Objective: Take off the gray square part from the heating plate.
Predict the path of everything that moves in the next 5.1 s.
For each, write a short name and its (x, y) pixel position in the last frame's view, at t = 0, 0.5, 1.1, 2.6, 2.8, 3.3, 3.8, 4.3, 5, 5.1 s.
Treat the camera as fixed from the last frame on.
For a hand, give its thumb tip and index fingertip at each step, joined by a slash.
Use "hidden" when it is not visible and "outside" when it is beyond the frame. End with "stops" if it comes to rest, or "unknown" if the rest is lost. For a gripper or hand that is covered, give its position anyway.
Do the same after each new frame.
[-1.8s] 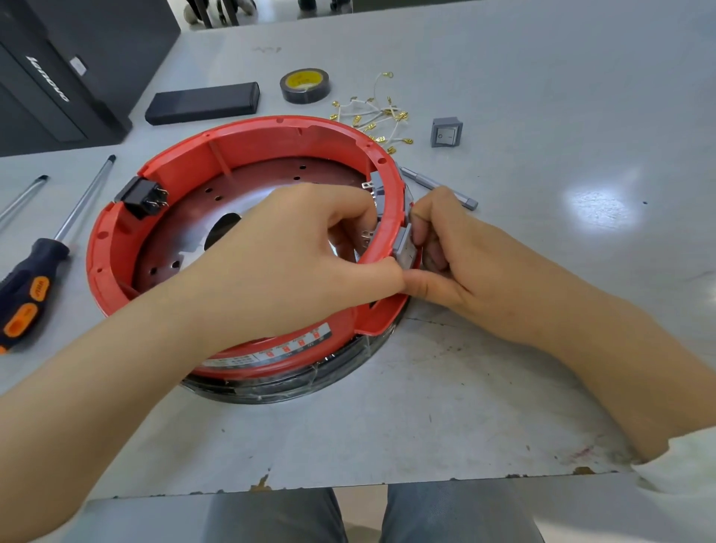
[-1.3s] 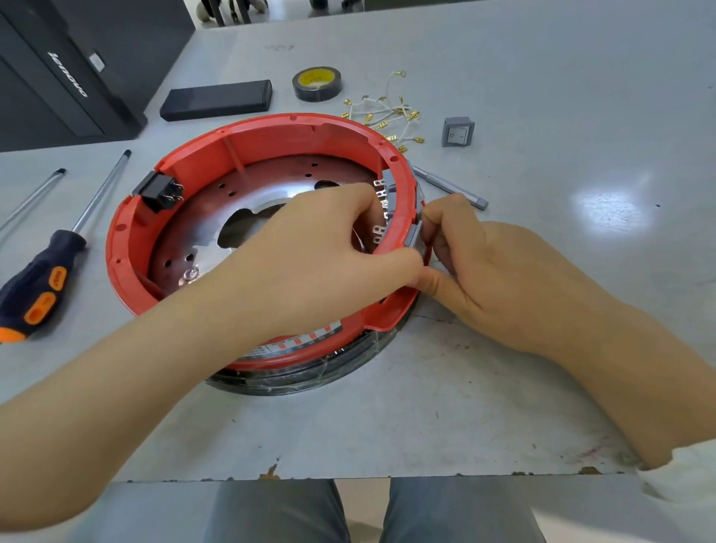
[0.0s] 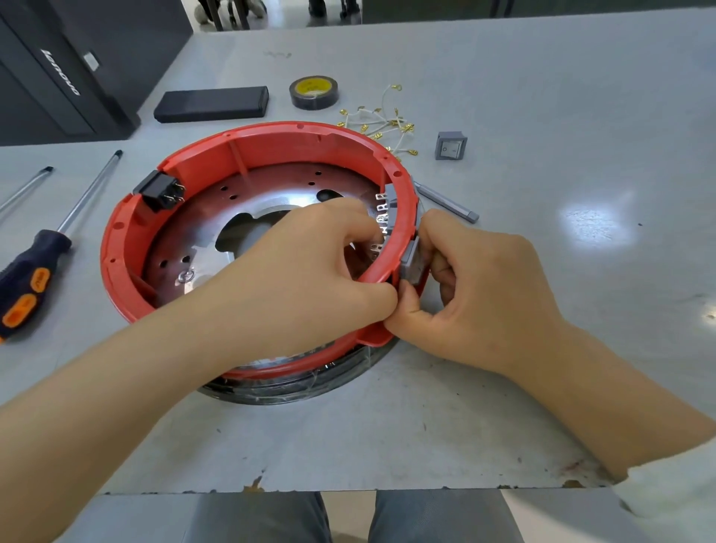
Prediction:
round heating plate with red housing: (262, 257) (262, 258) (262, 258) (262, 258) (262, 258) (262, 258) (262, 258) (257, 260) (212, 251) (209, 251)
gray square switch: (411, 259) (413, 262) (412, 258) (414, 262) (416, 262) (419, 264) (444, 223) (488, 147) (483, 144) (483, 144)
gray square switch: (392, 215) (392, 217) (392, 217) (392, 217) (392, 217) (392, 217) (392, 217) (373, 234) (348, 258) (349, 255)
black power socket: (160, 190) (159, 190) (159, 190) (159, 190) (159, 190) (159, 190) (159, 190) (150, 188) (139, 157) (139, 158)
left hand: (391, 286)/(378, 272) (394, 291)/(375, 286) (409, 289)/(371, 286) (405, 293)/(385, 289) (401, 292)/(382, 292) (407, 294)/(403, 295) (433, 229)/(375, 224) (418, 233)/(395, 145) (356, 273)/(351, 165) (358, 267)/(324, 226)
right hand: (400, 285)/(429, 272) (409, 288)/(440, 268) (396, 276)/(425, 262) (405, 272)/(416, 249) (406, 273)/(417, 250) (413, 278)/(427, 251) (445, 217)/(457, 213) (494, 142)/(502, 134) (354, 245)/(369, 224) (334, 290)/(353, 240)

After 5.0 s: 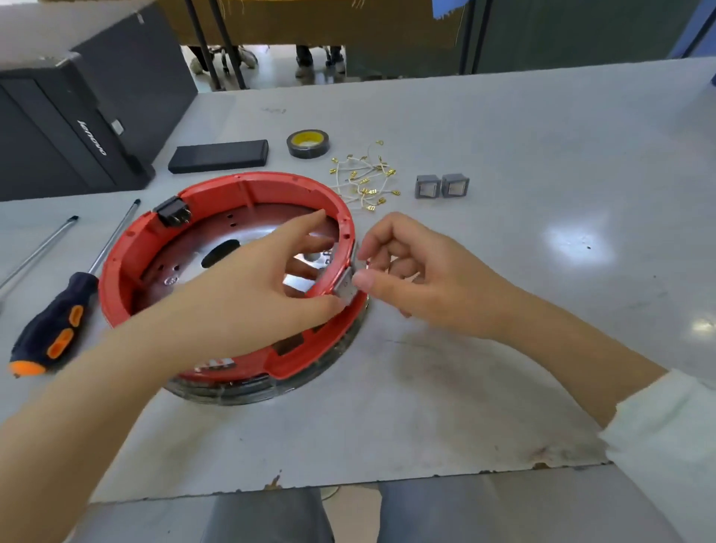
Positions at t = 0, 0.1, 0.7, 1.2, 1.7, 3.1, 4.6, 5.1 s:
round heating plate with red housing: (234, 286) (232, 285) (260, 282) (259, 282) stops
gray square switch: (346, 287) (347, 284) (365, 292) (365, 300) stops
black power socket: (172, 212) (172, 212) (205, 208) stops
left hand: (353, 299)/(345, 212) (354, 294)/(325, 261) (378, 299)/(334, 303) (353, 318)/(341, 305) (351, 316)/(341, 306) (341, 312)/(338, 313) (348, 316)/(338, 317) (356, 307)/(317, 314)
right hand: (350, 276)/(361, 259) (336, 313)/(349, 272) (354, 320)/(384, 292) (334, 326)/(374, 284) (349, 324)/(372, 301) (349, 314)/(359, 267) (342, 325)/(377, 289) (350, 312)/(377, 305)

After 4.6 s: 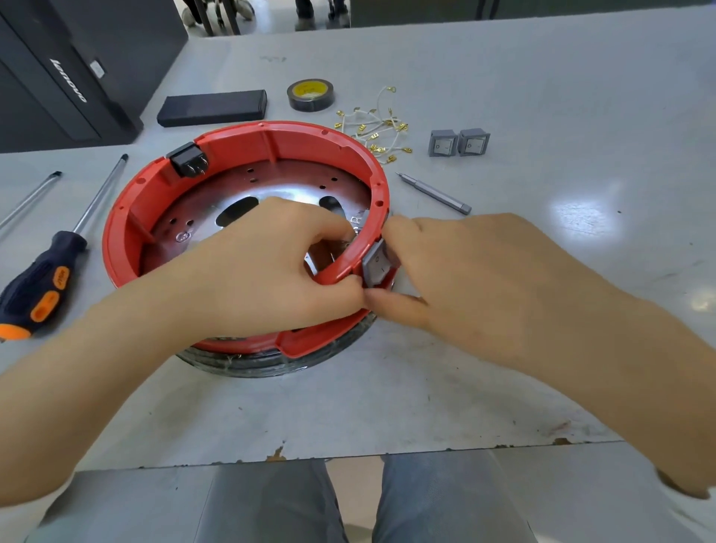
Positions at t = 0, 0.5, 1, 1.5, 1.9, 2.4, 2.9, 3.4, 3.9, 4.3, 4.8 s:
gray square switch: (442, 142) (442, 142) (442, 142) (442, 142) (442, 142) (442, 142) (442, 142) (442, 142) (442, 142) (428, 143) (406, 142)
gray square switch: (473, 141) (473, 141) (473, 141) (473, 141) (473, 141) (473, 141) (473, 141) (473, 141) (473, 141) (454, 140) (431, 139)
gray square switch: (376, 263) (377, 260) (378, 260) (380, 261) (381, 262) (379, 263) (384, 264) (471, 175) (506, 138) (482, 136) (471, 139)
left hand: (358, 279)/(346, 281) (369, 268)/(323, 277) (361, 270)/(318, 277) (365, 270)/(332, 282) (369, 271)/(358, 280) (362, 280)/(353, 283) (365, 276)/(360, 287) (390, 216)/(346, 261) (388, 214)/(343, 264) (389, 215)/(341, 265) (416, 249)/(384, 229)
right hand: (352, 288)/(390, 251) (360, 274)/(389, 268) (356, 268)/(390, 261) (366, 273)/(398, 260) (368, 278)/(404, 268) (365, 286)/(388, 268) (372, 288)/(390, 260) (449, 192)/(468, 171) (503, 151)/(499, 127) (465, 147)/(461, 125) (432, 154)/(427, 142)

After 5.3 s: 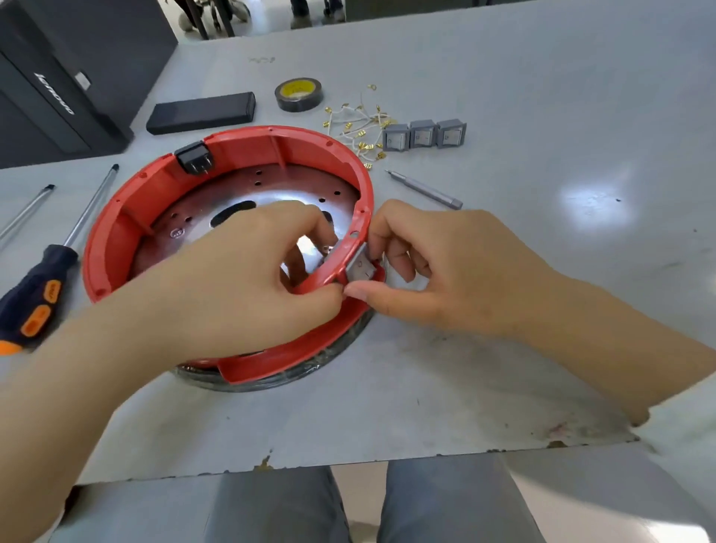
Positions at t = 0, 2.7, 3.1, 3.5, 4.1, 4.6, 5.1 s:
left hand: (354, 287)/(345, 270) (363, 300)/(326, 278) (361, 288)/(329, 283) (349, 287)/(323, 284) (350, 280)/(313, 274) (346, 281)/(313, 281) (359, 264)/(315, 286)
right hand: (348, 293)/(377, 256) (330, 296)/(374, 253) (354, 299)/(352, 236) (348, 290)/(392, 264) (342, 295)/(381, 263) (358, 291)/(362, 241) (335, 290)/(376, 258)

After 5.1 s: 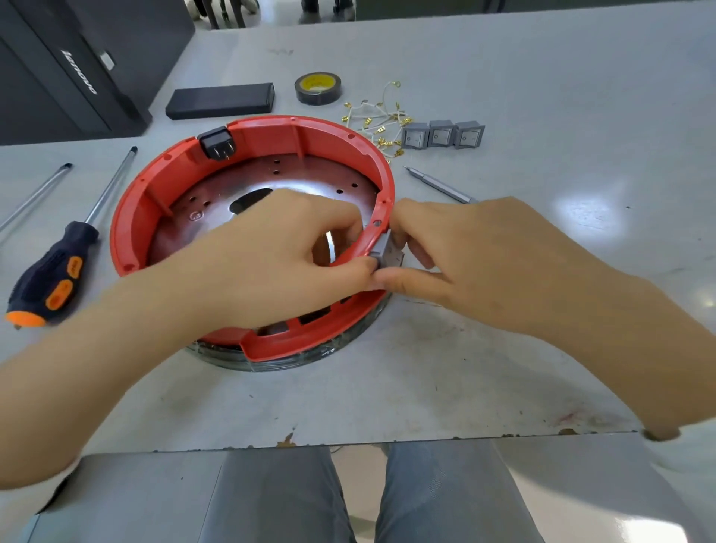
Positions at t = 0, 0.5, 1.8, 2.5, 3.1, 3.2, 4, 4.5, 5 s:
round heating plate with red housing: (254, 240) (254, 240) (254, 240) (261, 237) (314, 281) (318, 291) (280, 279) (303, 241) (322, 236)
gray square switch: (387, 253) (389, 251) (500, 155) (492, 133) stops
black power socket: (216, 143) (216, 143) (216, 143) (216, 138) (311, 148) (318, 150) (381, 179) (399, 246) (380, 271)
left hand: (389, 251)/(344, 270) (376, 249)/(346, 269) (379, 187)/(352, 233) (382, 183)/(352, 233) (450, 350)/(408, 325) (460, 338)/(424, 327) (437, 247)/(408, 256) (340, 317)/(351, 282) (350, 317)/(325, 310)
right hand: (371, 272)/(402, 247) (368, 261)/(391, 252) (488, 167)/(489, 141) (500, 134)/(480, 121) (408, 134)/(407, 139) (386, 155)/(379, 141) (466, 183)/(409, 159) (407, 260)/(389, 229) (352, 296)/(348, 280)

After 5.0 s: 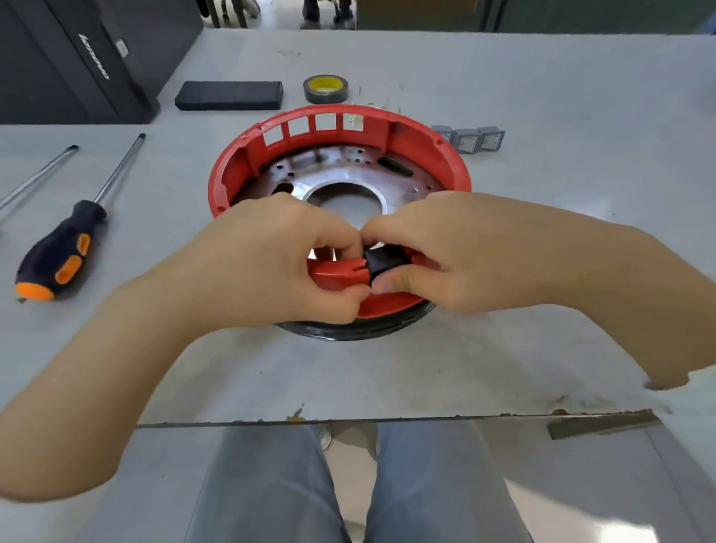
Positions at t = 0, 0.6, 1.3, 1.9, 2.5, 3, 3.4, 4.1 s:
left hand: (366, 295)/(339, 290) (391, 288)/(339, 285) (389, 272)/(318, 285) (398, 297)/(326, 277) (397, 278)/(330, 274) (399, 283)/(343, 279) (437, 298)/(398, 282) (437, 270)/(390, 297)
right hand: (366, 277)/(360, 265) (369, 261)/(378, 251) (368, 251)/(370, 244) (351, 268)/(353, 263) (368, 247)/(378, 248) (366, 261)/(370, 257) (383, 276)/(404, 278) (383, 260)/(411, 276)

